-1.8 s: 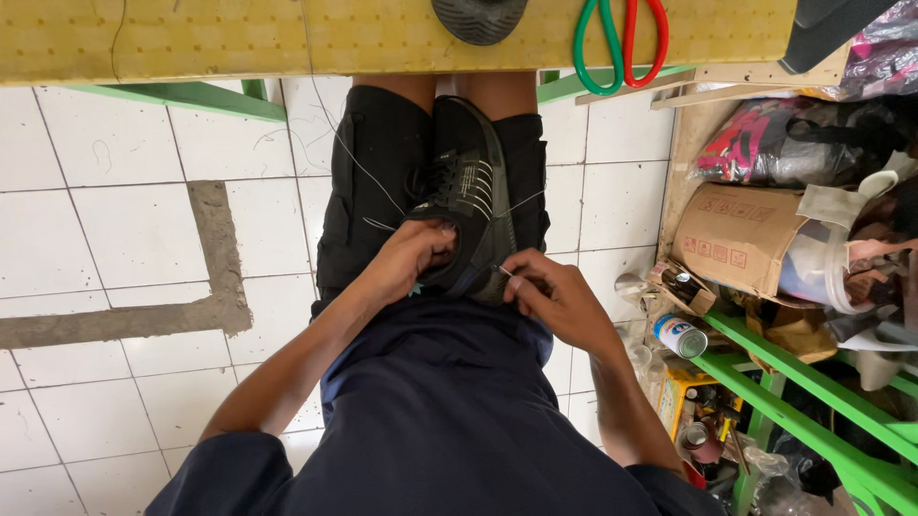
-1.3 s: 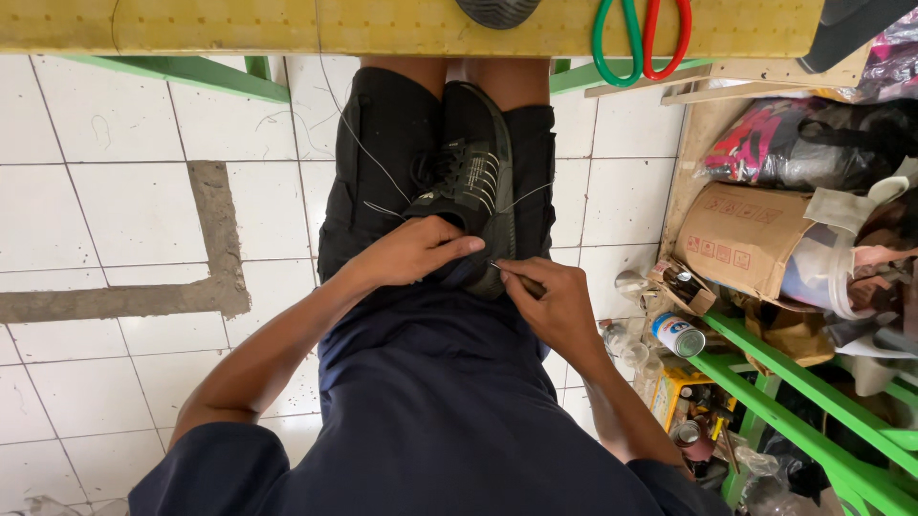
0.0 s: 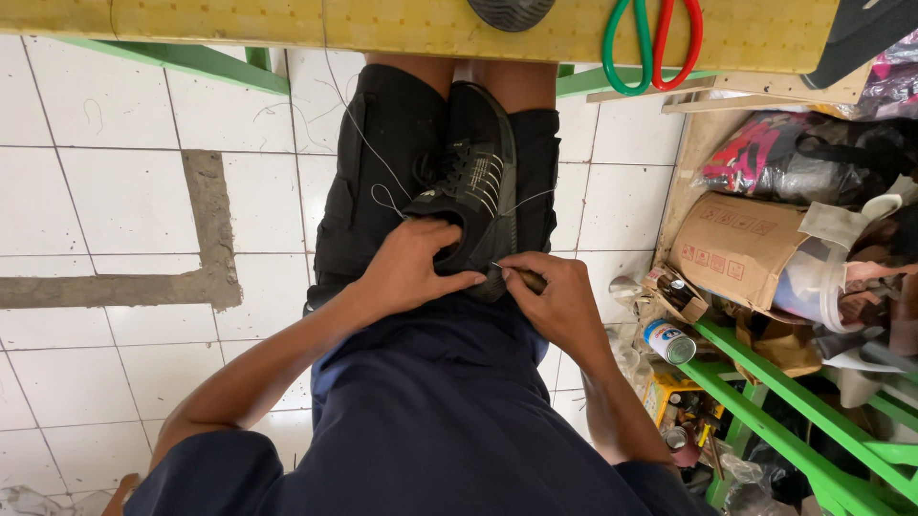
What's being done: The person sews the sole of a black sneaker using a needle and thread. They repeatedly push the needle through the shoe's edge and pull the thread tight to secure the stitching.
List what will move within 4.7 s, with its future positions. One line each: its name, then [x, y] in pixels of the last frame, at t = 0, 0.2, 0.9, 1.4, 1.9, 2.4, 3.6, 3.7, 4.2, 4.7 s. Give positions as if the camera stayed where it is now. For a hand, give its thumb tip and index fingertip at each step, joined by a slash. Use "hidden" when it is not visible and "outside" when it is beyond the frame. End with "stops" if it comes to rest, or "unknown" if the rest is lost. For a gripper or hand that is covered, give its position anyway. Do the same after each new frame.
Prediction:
stitching awl needle: [522, 275] [524, 273] [514, 268] hidden hidden hidden [560, 287] [561, 288] [585, 280] [538, 252]
white sewing thread: [376, 156] [376, 156] [376, 156] [361, 167] [377, 161] [377, 157] [382, 157] [384, 157] [383, 157] [377, 149]
left hand: [482, 276]/[458, 258] [483, 277]/[478, 260] [454, 232]/[467, 222] [463, 248]/[465, 251] [478, 253]/[486, 249] [471, 253]/[486, 252] [478, 234]/[466, 252] [483, 236]/[472, 253] [476, 231]/[471, 250] [468, 230]/[466, 250]
right hand: [507, 270]/[496, 263] [510, 269]/[497, 265] [504, 266]/[507, 264] [527, 269]/[521, 266] [522, 270]/[517, 267] [534, 267]/[519, 260] [552, 263]/[551, 277] [556, 270]/[555, 286] [550, 280]/[542, 276] [519, 248]/[512, 245]

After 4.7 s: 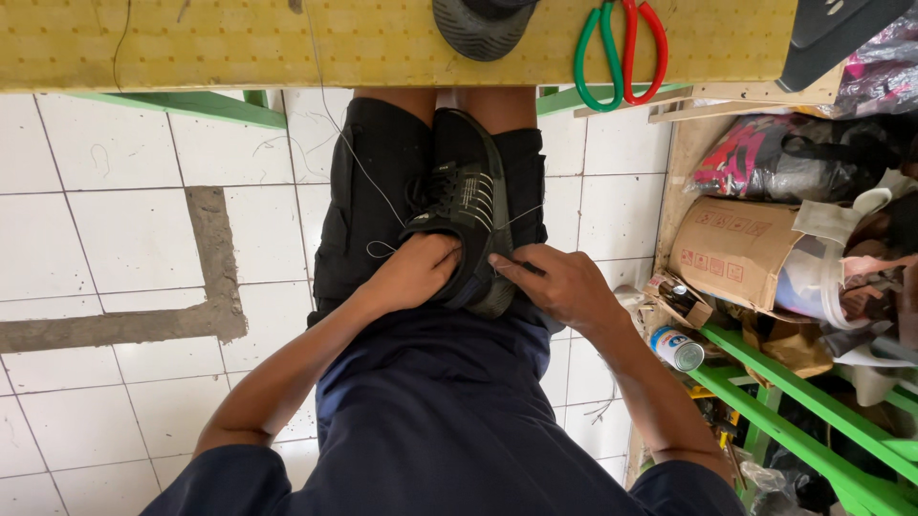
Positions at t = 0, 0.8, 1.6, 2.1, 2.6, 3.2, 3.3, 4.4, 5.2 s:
stitching awl needle: [528, 267] [571, 274] hidden hidden hidden [567, 286] [577, 276] [505, 286] [515, 299]
left hand: [461, 250]/[460, 269] [461, 248]/[456, 271] [430, 247]/[442, 274] [445, 267]/[456, 273] [463, 271]/[473, 271] [447, 256]/[460, 270] [446, 256]/[461, 265] [442, 276]/[415, 293] [443, 279]/[416, 293]
right hand: [509, 264]/[502, 262] [564, 280]/[560, 219] [479, 299]/[524, 265] [475, 317]/[522, 317] [478, 313]/[527, 324] [551, 261]/[561, 244] [582, 232]/[594, 232] [481, 274]/[475, 270] [489, 300]/[491, 305]

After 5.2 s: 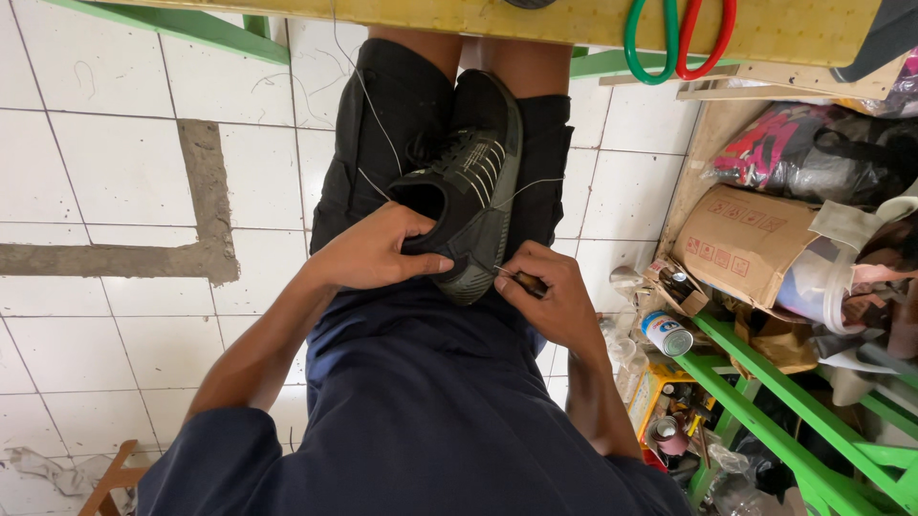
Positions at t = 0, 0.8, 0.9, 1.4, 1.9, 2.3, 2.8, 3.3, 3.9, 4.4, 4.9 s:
left hand: [450, 253]/[419, 266] [466, 259]/[451, 277] [465, 259]/[451, 278] [465, 260]/[456, 276] [461, 263]/[464, 271] [459, 265]/[467, 268] [473, 268]/[470, 268] [469, 270]/[456, 273] [468, 268]/[459, 270] [445, 233]/[461, 228] [484, 233]/[485, 230]
right hand: [496, 279]/[497, 284] [511, 276]/[498, 262] [511, 277]/[499, 263] [511, 276]/[498, 264] [513, 276]/[499, 266] [513, 276]/[499, 266] [510, 277]/[497, 270] [498, 274]/[501, 279] [487, 270]/[493, 273] [512, 270]/[517, 276] [529, 273]/[528, 271]

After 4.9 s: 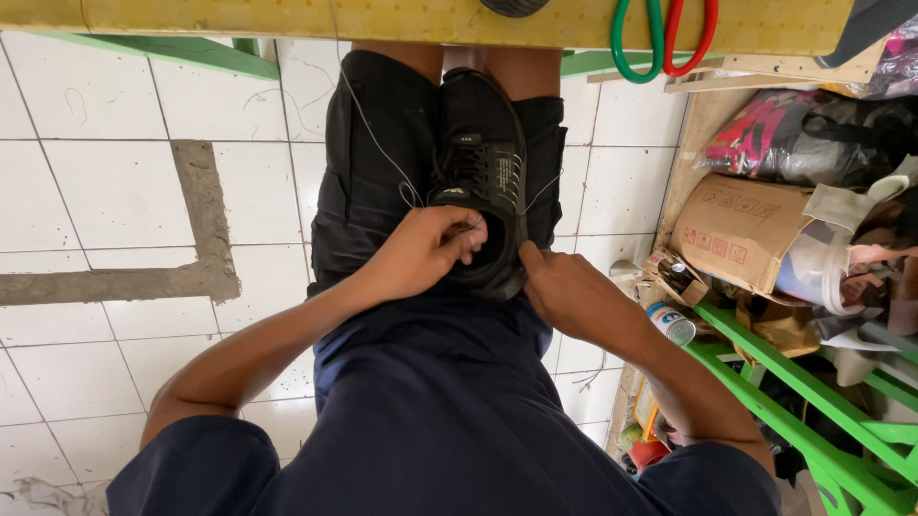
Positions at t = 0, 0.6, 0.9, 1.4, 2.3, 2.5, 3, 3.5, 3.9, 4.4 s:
stitching awl needle: hidden hidden hidden hidden [592, 282] [581, 306] [560, 302] [561, 295] [597, 290] [552, 254]
white sewing thread: [380, 149] [370, 170] [369, 172] [375, 166] [382, 172] [383, 168] [378, 172] [381, 165] [387, 149] [384, 148]
left hand: [485, 238]/[486, 234] [492, 265]/[500, 258] [483, 257]/[500, 254] [488, 264]/[508, 264] [498, 266]/[500, 254] [501, 268]/[495, 254] [494, 261]/[468, 268] [496, 255]/[471, 267] [490, 233]/[471, 253] [486, 235]/[472, 247]
right hand: [532, 274]/[530, 272] [528, 276]/[526, 278] [526, 272]/[529, 274] [539, 274]/[528, 274] [603, 284]/[594, 285] [591, 281]/[573, 278] [565, 264]/[556, 281] [563, 275]/[554, 289] [564, 291]/[557, 272] [532, 251]/[524, 251]

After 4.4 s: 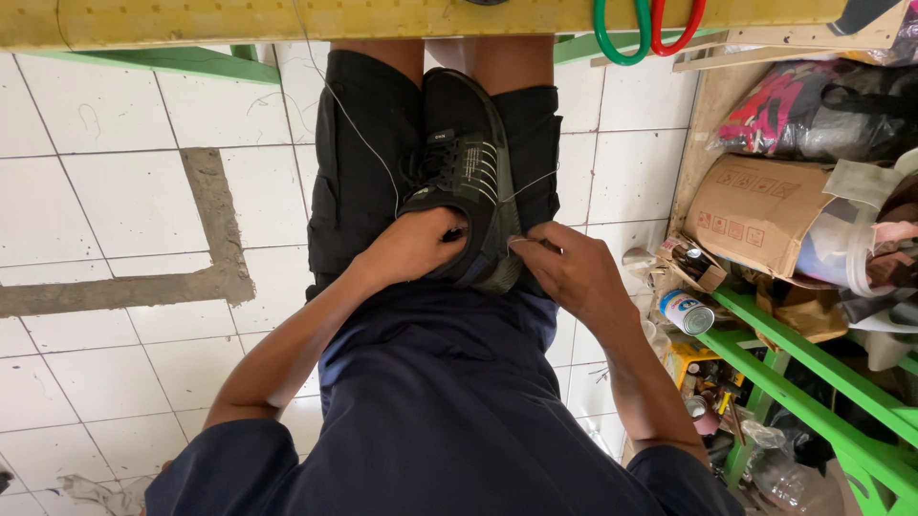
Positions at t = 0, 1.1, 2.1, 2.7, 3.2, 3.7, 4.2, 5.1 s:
stitching awl needle: [545, 248] [543, 307] hidden hidden hidden [577, 269] [531, 289] [530, 281]
left hand: [479, 232]/[467, 244] [471, 229]/[456, 248] [368, 215]/[387, 241] [470, 258]/[473, 239] [450, 255]/[463, 263] [457, 238]/[459, 256] [483, 270]/[473, 271] [481, 269]/[471, 272]
right hand: [525, 246]/[517, 246] [497, 337]/[500, 266] [495, 289]/[523, 306] [488, 297]/[544, 307] [486, 295]/[539, 295] [599, 229]/[619, 234] [513, 284]/[503, 272] [513, 274]/[504, 270]

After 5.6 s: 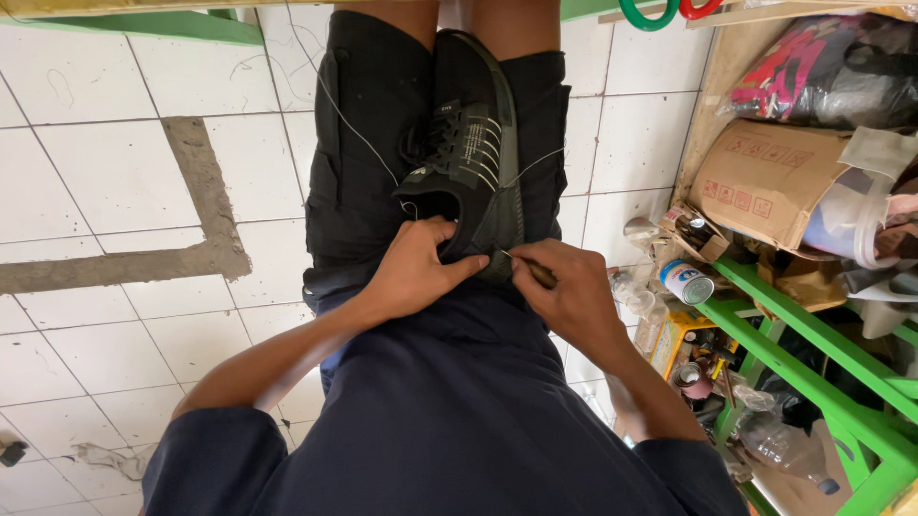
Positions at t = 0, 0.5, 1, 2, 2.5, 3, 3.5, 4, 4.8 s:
stitching awl needle: [532, 267] [515, 260] [503, 262] hidden hidden [566, 275] [546, 271] [536, 269] hidden
left hand: [482, 256]/[469, 259] [482, 255]/[471, 255] [476, 260]/[463, 263] [485, 225]/[490, 217] [481, 243]/[487, 231] [477, 218]/[478, 212] [455, 195]/[466, 199] [478, 241]/[482, 228] [482, 248]/[487, 230]
right hand: [514, 255]/[507, 256] [508, 252]/[510, 257] [500, 249]/[504, 256] [523, 259]/[517, 255] [526, 253]/[525, 260] [554, 267]/[543, 259] [531, 265]/[517, 253] [524, 261]/[515, 259] [521, 256]/[522, 264]

